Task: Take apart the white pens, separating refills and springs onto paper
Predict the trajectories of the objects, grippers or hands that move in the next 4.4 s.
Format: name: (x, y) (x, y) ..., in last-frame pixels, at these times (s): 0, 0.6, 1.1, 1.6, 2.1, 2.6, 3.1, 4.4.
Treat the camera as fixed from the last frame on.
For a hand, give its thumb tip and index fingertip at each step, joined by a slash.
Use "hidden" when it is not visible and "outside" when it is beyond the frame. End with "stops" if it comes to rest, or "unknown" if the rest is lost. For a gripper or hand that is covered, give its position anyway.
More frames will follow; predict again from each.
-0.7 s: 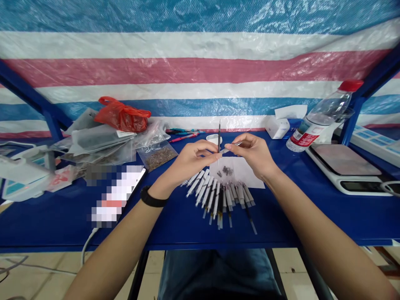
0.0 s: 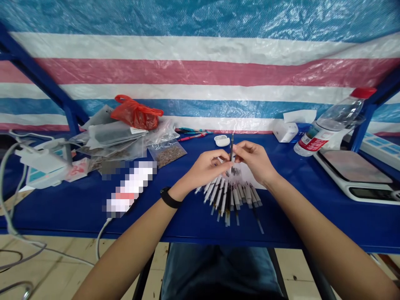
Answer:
black ink refill: (232, 148) (216, 139) (217, 139) (219, 140) (220, 140) (232, 152) (233, 151) (229, 153)
left hand: (234, 165)/(228, 167) (219, 153)/(215, 157) (220, 153)/(215, 157) (222, 154)/(217, 158) (222, 155)/(218, 158) (223, 164)/(223, 164) (218, 163)/(221, 162) (212, 161)/(215, 162)
right hand: (230, 145)/(234, 152) (231, 174)/(229, 172) (231, 171)/(231, 172) (232, 168)/(231, 170) (231, 169)/(234, 169) (240, 146)/(246, 143) (248, 139)/(248, 139) (240, 149)/(243, 139)

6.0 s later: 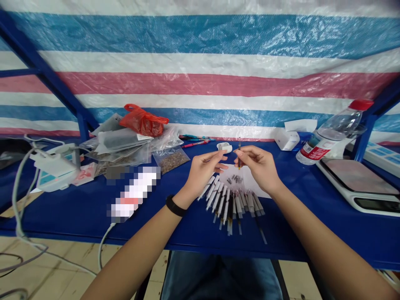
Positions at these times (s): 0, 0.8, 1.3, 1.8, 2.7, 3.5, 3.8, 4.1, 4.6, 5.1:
white pen with grey upper barrel: (218, 151) (214, 144) (216, 144) (217, 148) (231, 162) (241, 147) (245, 147) (244, 152) (254, 148) (265, 150)
black ink refill: (239, 156) (223, 164) (224, 165) (225, 164) hidden hidden hidden hidden hidden hidden
white pen lower barrel: hidden hidden hidden hidden hidden hidden (202, 171) (201, 169) (230, 174) (240, 183)
left hand: (224, 152)/(228, 151) (220, 150)/(207, 131) (222, 152)/(213, 132) (226, 154)/(224, 153) (245, 169)/(236, 169) (204, 159)/(206, 160) (206, 171)/(203, 173) (200, 173)/(200, 172) (233, 179)/(230, 178) (244, 191)/(240, 188)
right hand: (236, 152)/(236, 157) (222, 170)/(223, 172) (222, 170)/(223, 173) (223, 167)/(224, 171) (239, 148)/(241, 166) (239, 146)/(238, 154) (243, 144)/(244, 156) (239, 145)/(240, 155) (250, 146)/(252, 153) (274, 130)/(267, 165)

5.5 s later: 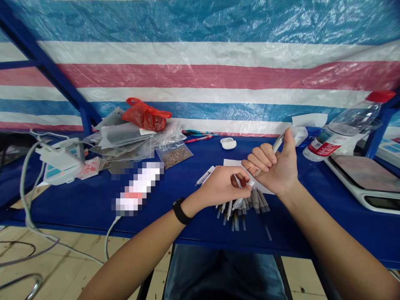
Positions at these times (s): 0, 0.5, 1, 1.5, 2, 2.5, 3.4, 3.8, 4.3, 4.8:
white pen with grey upper barrel: (277, 145) (276, 146) (266, 151) (247, 156) (241, 156) (242, 158) (242, 158) (243, 159) (240, 155) (243, 157)
white pen lower barrel: (248, 183) (250, 184) (248, 177) (241, 168) (231, 164) hidden hidden hidden hidden hidden
left hand: (251, 190)/(248, 188) (251, 190)/(250, 189) (251, 183)/(248, 181) (245, 171)/(240, 170) (238, 162)/(234, 167) (236, 164)/(237, 165) (239, 165)/(234, 174) (238, 166)/(236, 168) (238, 160)/(234, 172) (244, 159)/(243, 171)
right hand: (289, 122)/(279, 164) (287, 128)/(279, 165) (265, 138)/(272, 163) (251, 139)/(240, 156) (246, 141)/(246, 159) (244, 142)/(253, 166) (242, 143)/(256, 165) (240, 144)/(264, 163) (240, 145)/(249, 160) (245, 153)/(241, 143)

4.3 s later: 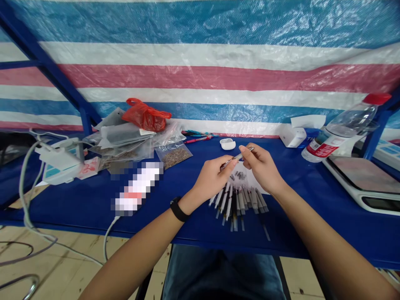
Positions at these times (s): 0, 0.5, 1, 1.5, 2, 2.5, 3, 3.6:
white pen with grey upper barrel: (239, 156) (241, 158) (239, 160) (242, 160) (240, 160) (239, 160) (240, 161) (222, 152)
left hand: (237, 161)/(233, 173) (243, 160)/(242, 172) (239, 160)/(244, 175) (239, 165)/(234, 174) (237, 165)/(231, 175) (238, 164)/(229, 175) (237, 166)/(230, 177) (220, 156)/(217, 163)
right hand: (239, 146)/(247, 161) (243, 154)/(240, 144) (242, 158)/(240, 136) (241, 146)/(239, 152) (238, 147)/(254, 166) (237, 146)/(254, 169) (235, 150)/(254, 168) (241, 145)/(245, 160)

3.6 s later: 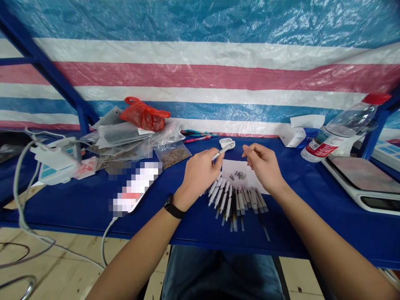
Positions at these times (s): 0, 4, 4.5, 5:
white pen with grey upper barrel: (221, 152) (178, 168) stops
white pen lower barrel: hidden (207, 168) (207, 168) (208, 158)
left hand: (220, 156)/(216, 163) (205, 168)/(203, 170) (205, 169)/(204, 170) (206, 159)/(206, 157)

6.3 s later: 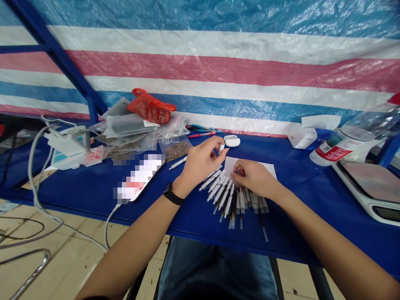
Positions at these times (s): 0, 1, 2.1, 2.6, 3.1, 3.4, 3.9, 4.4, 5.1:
white pen lower barrel: (221, 149) (223, 147) hidden hidden (231, 163) (228, 169) (231, 170) stops
black ink refill: (262, 227) (262, 227) (265, 224) (265, 231) (269, 229) (294, 172) (260, 151) (258, 148) (249, 155)
left hand: (224, 149)/(223, 147) (219, 146)/(229, 145) (231, 156)/(231, 163) (232, 157)/(232, 162) (235, 161)/(233, 166) (236, 166)/(232, 172) (239, 170)/(234, 175) (240, 171)/(234, 178) (241, 172)/(235, 178)
right hand: (232, 174)/(237, 175) (235, 158)/(238, 156) (256, 218)/(264, 225) (262, 228)/(266, 235) (273, 258)/(282, 264) (282, 174)/(289, 179) (251, 153)/(256, 157) (250, 150)/(254, 156) (237, 161)/(238, 162)

